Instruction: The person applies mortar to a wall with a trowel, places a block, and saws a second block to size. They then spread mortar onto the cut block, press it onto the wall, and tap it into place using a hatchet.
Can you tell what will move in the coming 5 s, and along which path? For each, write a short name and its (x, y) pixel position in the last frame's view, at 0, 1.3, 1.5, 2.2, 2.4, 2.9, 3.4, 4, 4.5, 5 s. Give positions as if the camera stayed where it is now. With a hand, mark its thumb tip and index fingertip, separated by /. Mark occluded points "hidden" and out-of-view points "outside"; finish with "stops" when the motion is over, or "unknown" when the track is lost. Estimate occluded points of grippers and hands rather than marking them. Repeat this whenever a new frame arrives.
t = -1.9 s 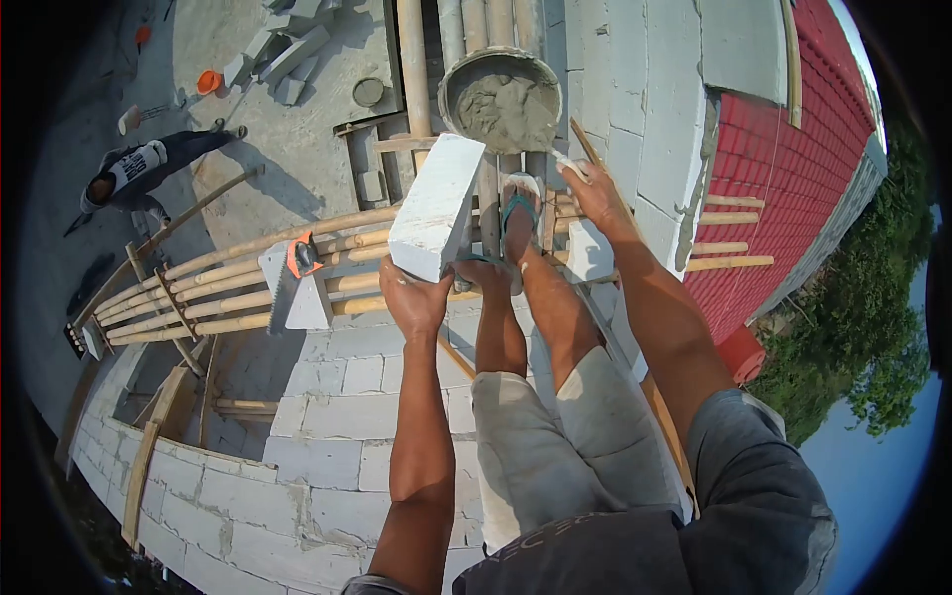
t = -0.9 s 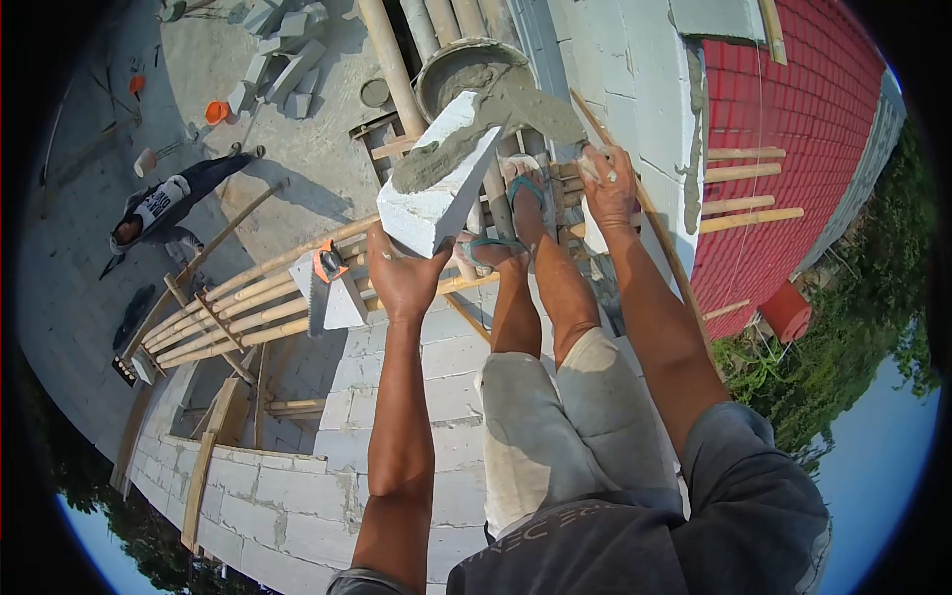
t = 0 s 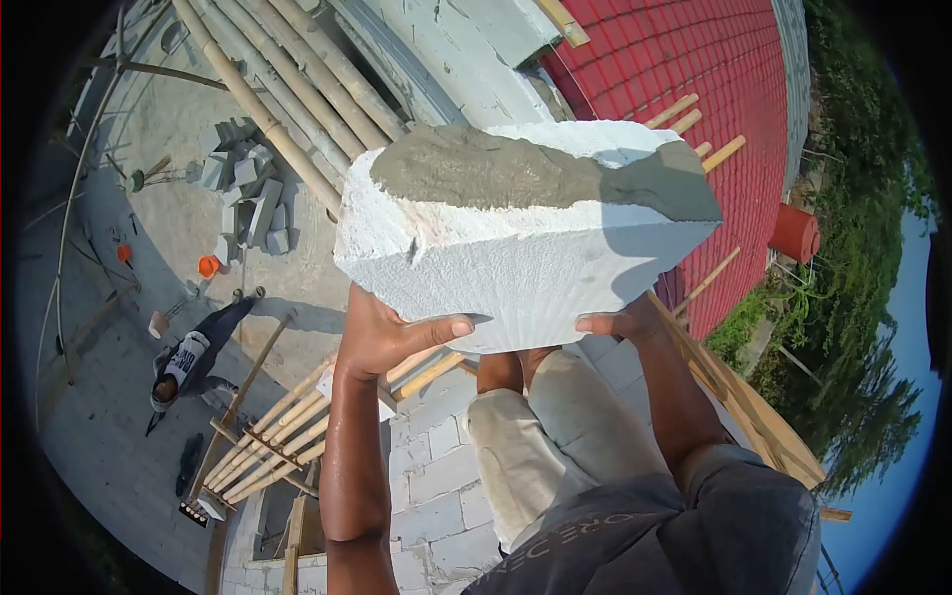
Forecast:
white concrete block: (524, 231) (586, 115) (579, 105) (570, 95) (573, 95) (567, 92) (567, 92) (621, 173) (624, 175) (607, 155)
wooden-handled hatchet: (556, 15) (556, 15) (556, 15) (556, 15) (556, 15) (592, 51) (628, 94) (555, 255) (604, 268) (634, 241)
left hand: (470, 327)/(433, 245) (403, 351)/(400, 349) (410, 341)/(403, 340) (595, 135)/(535, 120) (578, 147)/(521, 135) (526, 235)/(486, 226) (557, 176)/(568, 118) (594, 144)/(621, 122) (608, 147)/(615, 126) unknown
right hand: (582, 326)/(577, 261) (594, 150)/(622, 103) (588, 148)/(614, 99) (585, 138)/(610, 90) (586, 135)/(612, 91) outside (613, 59)/(625, 51) (576, 289)/(590, 272) (602, 301)/(610, 287) (625, 272)/(635, 274)

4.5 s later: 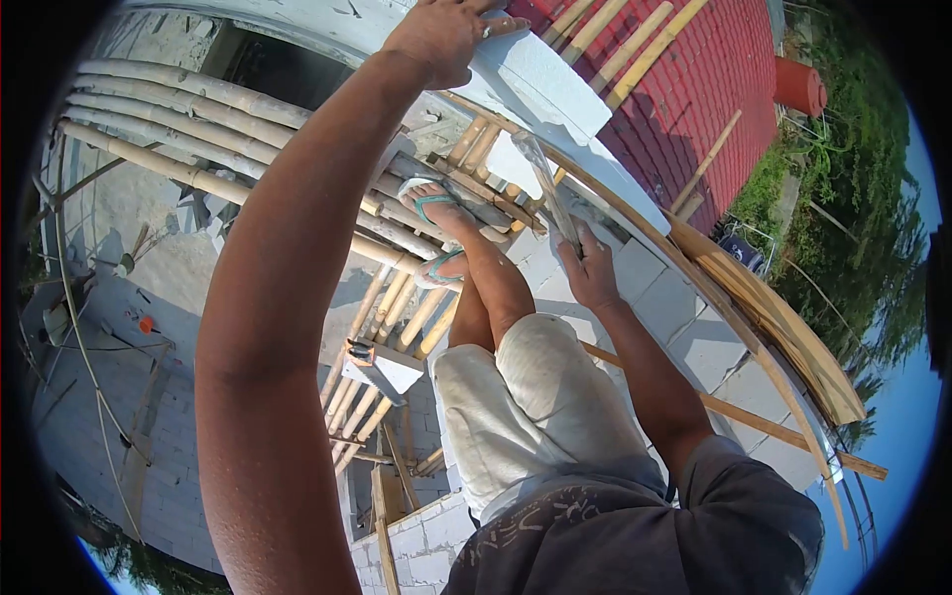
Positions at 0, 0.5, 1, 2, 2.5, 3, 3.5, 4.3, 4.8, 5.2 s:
white concrete block: (543, 71) (514, 56) (483, 42) (489, 46) (494, 43) (496, 45) (501, 46) stops
wooden-handled hatchet: (552, 193) (594, 147) (604, 144) (614, 140) (593, 136) (614, 143) (613, 177) (583, 194) (596, 183) (592, 170)
right hand: (557, 236)/(567, 213) (578, 193)/(596, 188) (585, 191)/(599, 189) (585, 188)/(589, 180) (572, 183)/(586, 175) (589, 183)/(604, 174) (587, 222)/(597, 212) (573, 212)/(551, 219) (578, 176)/(558, 182) (578, 178)/(559, 187)

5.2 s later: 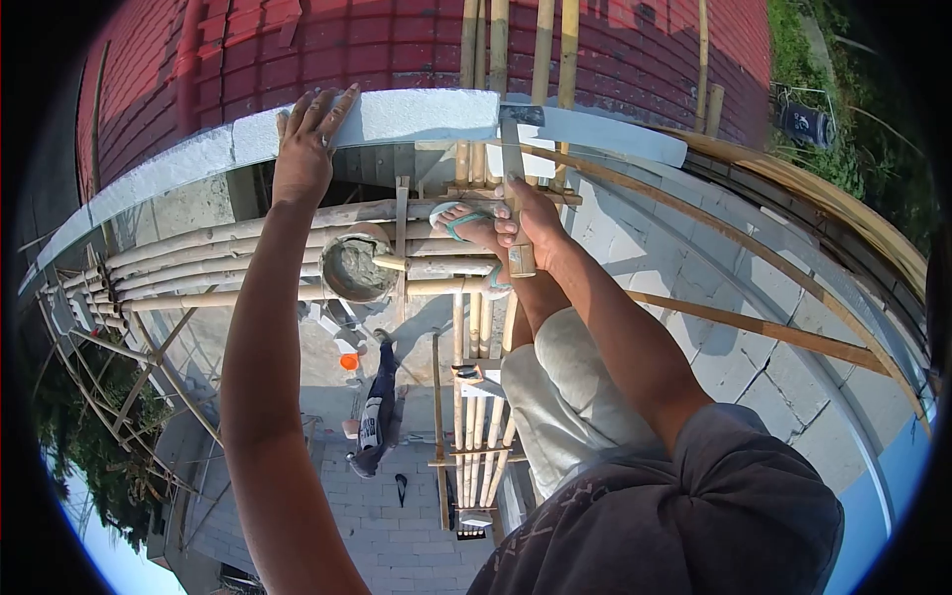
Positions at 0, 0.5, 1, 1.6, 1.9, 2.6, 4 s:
white concrete block: (366, 116) (360, 118) (365, 119) (338, 169) stops
wooden-handled hatchet: (513, 164) (497, 162) (485, 153) (509, 236) (523, 246) (378, 281) hidden
left hand: (327, 137)/(355, 84) (325, 133)/(354, 84) (319, 132)/(353, 83) (423, 283)/(398, 264) (518, 365)/(504, 353) (478, 499)/(455, 471) unknown
right hand: (513, 174)/(502, 193) (509, 216)/(522, 191) (505, 201)/(514, 181) (529, 272)/(544, 263) (541, 274)/(557, 250) (427, 309)/(419, 266) (512, 251)/(528, 226)

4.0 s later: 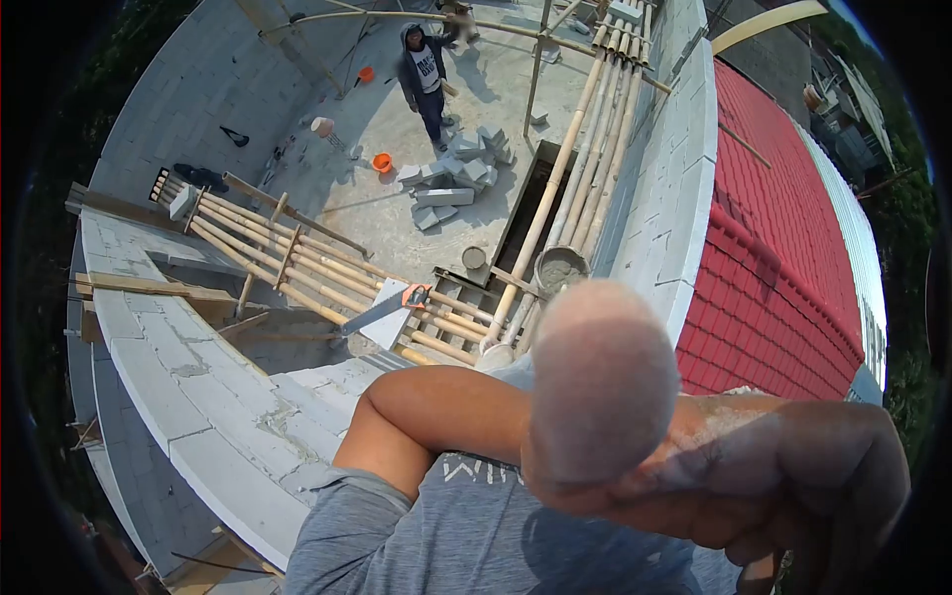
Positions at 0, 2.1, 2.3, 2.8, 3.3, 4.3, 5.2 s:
wooden-handled hatchet: hidden (602, 382) (608, 379) (569, 397) (580, 384) (602, 357) (579, 338)
left hand: (668, 342)/(780, 528) (455, 359)/(451, 357) (425, 365)/(421, 359) (373, 344)/(371, 337) (408, 338)/(407, 326) (422, 424)/(420, 423) (423, 456)/(421, 456)
right hand: (611, 387)/(612, 396) (585, 407)/(595, 412) (594, 398)/(603, 403) (551, 406)/(555, 409) (562, 419)/(561, 430) (596, 365)/(599, 376) (581, 354)/(585, 355)

